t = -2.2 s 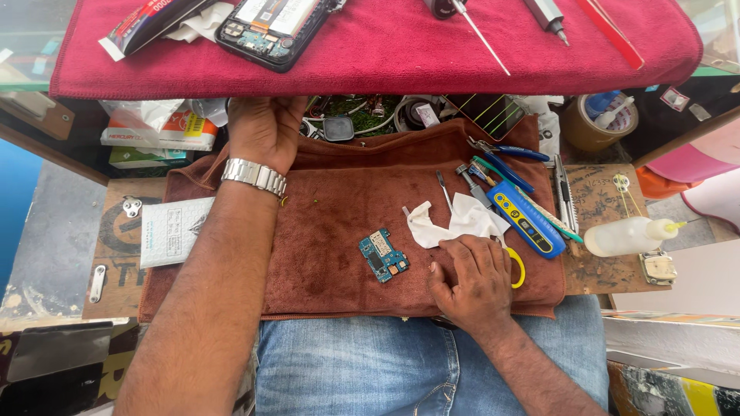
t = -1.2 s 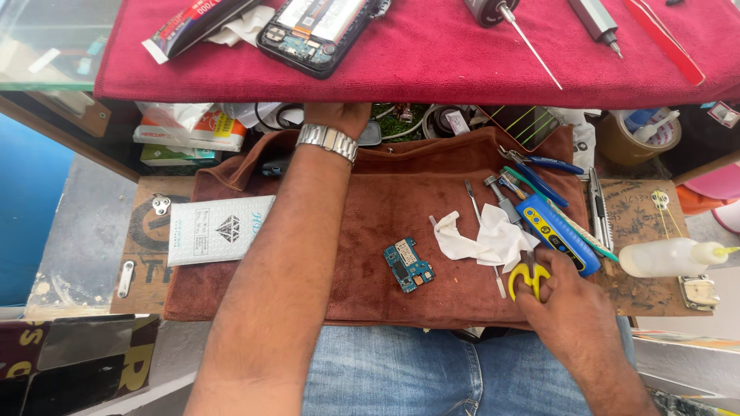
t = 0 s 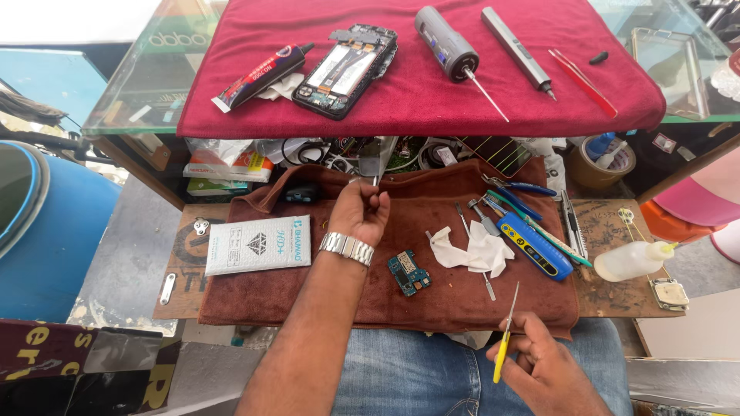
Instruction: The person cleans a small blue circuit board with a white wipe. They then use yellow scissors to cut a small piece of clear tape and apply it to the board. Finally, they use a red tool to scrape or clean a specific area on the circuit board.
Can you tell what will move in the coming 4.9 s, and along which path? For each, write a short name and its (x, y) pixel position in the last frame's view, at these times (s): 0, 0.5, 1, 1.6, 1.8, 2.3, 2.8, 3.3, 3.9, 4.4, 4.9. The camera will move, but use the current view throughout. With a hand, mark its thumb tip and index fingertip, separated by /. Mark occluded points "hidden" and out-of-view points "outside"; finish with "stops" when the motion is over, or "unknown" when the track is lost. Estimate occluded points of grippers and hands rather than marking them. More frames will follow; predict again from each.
yellow-handled scissors: (506, 333) (502, 334) (515, 326) (482, 355) (490, 352) (489, 367) (499, 391) (489, 383) (486, 381) stops
clear plastic film sheet: (375, 162) (360, 233) (397, 331) (400, 329) (405, 332) (375, 306) (383, 359) (393, 363) stops
left hand: (369, 184)/(364, 188) (338, 251)/(338, 246) (386, 290)/(383, 281) (394, 281)/(399, 274) (403, 282)/(405, 263) (380, 288)/(377, 271) (400, 333)/(392, 303) (409, 342)/(384, 315) (406, 344)/(395, 306) (408, 345)/(401, 314) (407, 346)/(402, 315)
right hand: (498, 355)/(506, 324) (498, 365)/(501, 326) (510, 357)/(511, 317) (479, 388)/(479, 345) (486, 386)/(489, 346) (494, 403)/(489, 358) outside/(493, 377) outside/(483, 370) outside/(481, 371) stops

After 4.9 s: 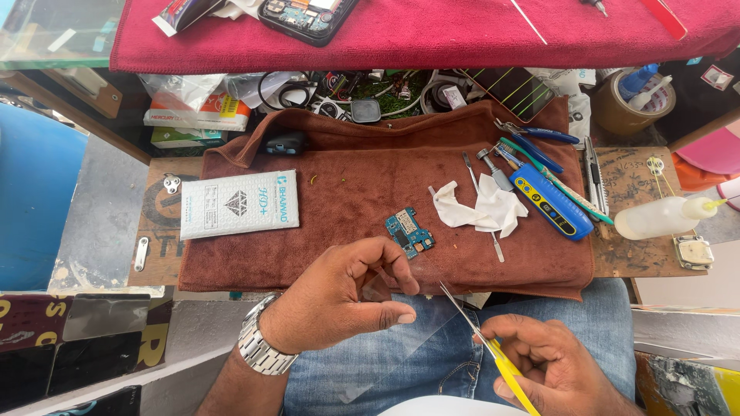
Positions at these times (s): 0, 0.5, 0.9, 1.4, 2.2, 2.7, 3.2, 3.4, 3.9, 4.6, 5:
yellow-handled scissors: (489, 347) (487, 350) (481, 349) (529, 369) (514, 357) (481, 227) (484, 199) (484, 198) (511, 196) stops
clear plastic film sheet: (391, 340) (389, 340) (388, 339) (372, 334) (373, 343) (343, 229) (373, 240) (379, 245) (393, 247) (363, 132) hidden
left hand: (410, 320)/(404, 284) (405, 320)/(400, 287) (403, 316)/(400, 282) (394, 326)/(399, 287) (413, 348)/(446, 308) (361, 217)/(377, 188) (384, 227)/(384, 184) (397, 234)/(398, 191) (409, 244)/(411, 197) (344, 77)/(314, 66) (258, 19)/outside
right hand: (496, 385)/(484, 335) (497, 386)/(482, 342) (487, 378)/(472, 334) (547, 397)/(511, 352) (531, 371)/(492, 348) (485, 238)/(461, 233) (494, 230)/(498, 195) (487, 221)/(495, 206) (449, 226)/(444, 224) (521, 253)/(517, 244) (526, 262)/(520, 251)

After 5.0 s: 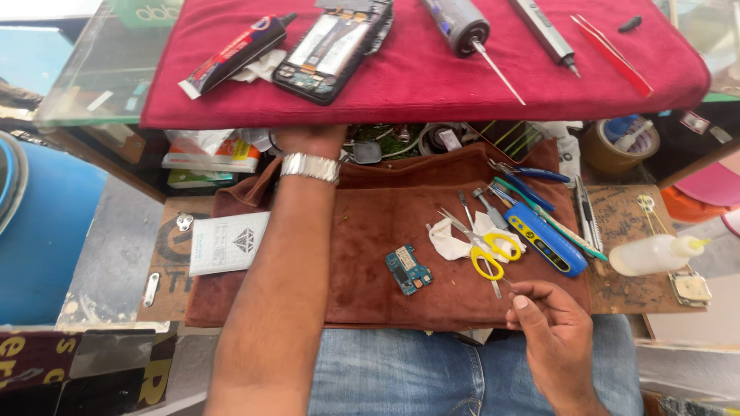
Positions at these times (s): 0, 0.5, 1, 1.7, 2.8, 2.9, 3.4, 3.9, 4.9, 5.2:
yellow-handled scissors: (479, 242) (479, 242) (479, 242) (479, 242) (479, 242) (479, 242) (479, 242) (479, 242) (484, 245) (509, 272)
small blue circuit board: (408, 269) (408, 269) (436, 271) (525, 296) (535, 302) (536, 303) (404, 247) (391, 250) stops
small clear film strip: hidden hidden hidden (558, 338) (559, 340) (559, 340) (561, 302) (562, 267) hidden hidden
left hand: (262, 76)/(294, 43) (398, 264)/(376, 239) (443, 280)/(437, 245) (514, 336)/(544, 290) (525, 343)/(557, 291) (527, 343)/(559, 291) (411, 258)/(406, 236) (533, 301)/(544, 290) (490, 286)/(475, 286) (483, 274)/(465, 273)
right hand: (520, 296)/(514, 284) (518, 297)/(511, 298) (518, 304)/(509, 307) (585, 347)/(577, 351) (590, 343)/(585, 348) (589, 342)/(584, 346) (685, 346)/(587, 294) (622, 391)/(544, 277) (496, 268)/(499, 239) (503, 289)/(497, 257)

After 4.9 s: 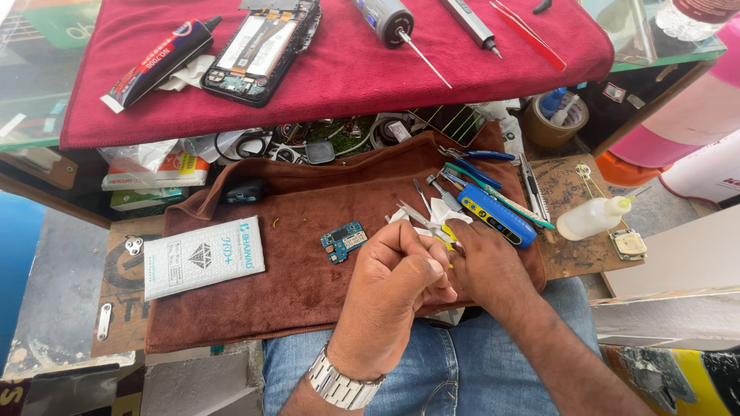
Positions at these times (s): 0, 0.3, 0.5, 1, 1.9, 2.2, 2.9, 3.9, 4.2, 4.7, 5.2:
yellow-handled scissors: (435, 229) (457, 251) (487, 257) (509, 344) (498, 353) (498, 352) (495, 353) (495, 354) (495, 354) (515, 330) (545, 315)
small clear film strip: hidden hidden hidden (457, 305) (456, 321) (457, 322) (456, 323) (454, 325) (454, 325) (450, 319) hidden
left hand: (434, 262)/(422, 265) (427, 252)/(411, 254) (436, 252)/(424, 253) (453, 321)/(430, 315) (446, 336)/(413, 329) (445, 338)/(415, 329) (443, 343)/(416, 325) (444, 342)/(414, 325) (444, 342)/(417, 321) (441, 332)/(410, 312) (461, 300)/(443, 294)
right hand: (451, 251)/(450, 223) (458, 269)/(451, 240) (497, 287)/(478, 250) (515, 399)/(493, 319) (502, 413)/(488, 327) (499, 413)/(486, 326) (497, 411)/(484, 326) (496, 411)/(480, 324) (496, 410)/(483, 325) (501, 367)/(490, 307) (520, 348)/(517, 288)

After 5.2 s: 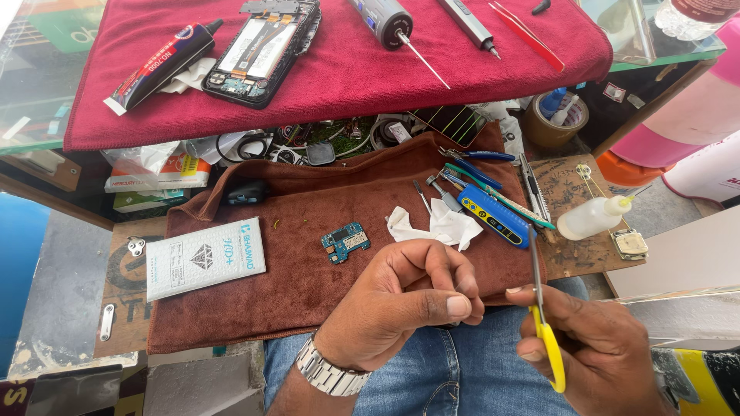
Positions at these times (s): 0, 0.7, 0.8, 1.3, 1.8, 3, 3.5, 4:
yellow-handled scissors: (541, 314) (521, 318) (516, 318) (495, 302) (496, 305) (474, 298) (533, 356) (536, 375)
small clear film strip: hidden hidden hidden hidden hidden hidden (448, 317) (449, 340)
left hand: (458, 299)/(440, 293) (434, 254)/(417, 259) (428, 248)/(407, 254) (402, 227)/(402, 210) (430, 251)/(427, 218) (422, 245)/(400, 216) (432, 303)/(430, 250) (436, 324)/(438, 274)
right hand: (518, 348)/(516, 289) (504, 352)/(498, 295) (497, 351)/(494, 293) (491, 326)/(502, 262) (496, 333)/(501, 266) (473, 331)/(475, 260) (543, 399)/(517, 337) (548, 410)/(509, 348)

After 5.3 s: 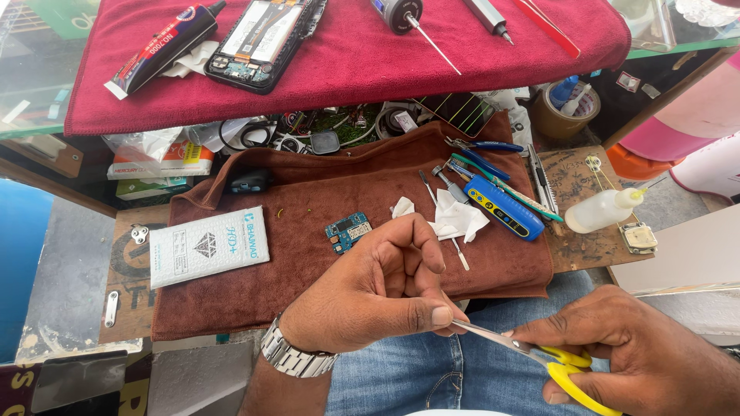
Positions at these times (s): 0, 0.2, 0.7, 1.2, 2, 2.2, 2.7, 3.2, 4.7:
yellow-handled scissors: (539, 358) (539, 361) (539, 365) (537, 363) (536, 362) (537, 363) (537, 362) (537, 360) (494, 278)
left hand: (443, 306)/(431, 265) (440, 309)/(434, 268) (441, 315)/(439, 272) (440, 314)/(437, 271) (440, 314)/(435, 275) (441, 318)/(431, 281) (442, 313)/(429, 276) (443, 312)/(430, 279) (327, 231)/(320, 211)
right hand: (554, 396)/(519, 338) (557, 397)/(520, 340) (561, 401)/(521, 342) (556, 398)/(521, 342) (557, 397)/(518, 339) (554, 397)/(519, 342) (554, 398)/(522, 343) (573, 380)/(525, 342) (492, 313)/(485, 276)

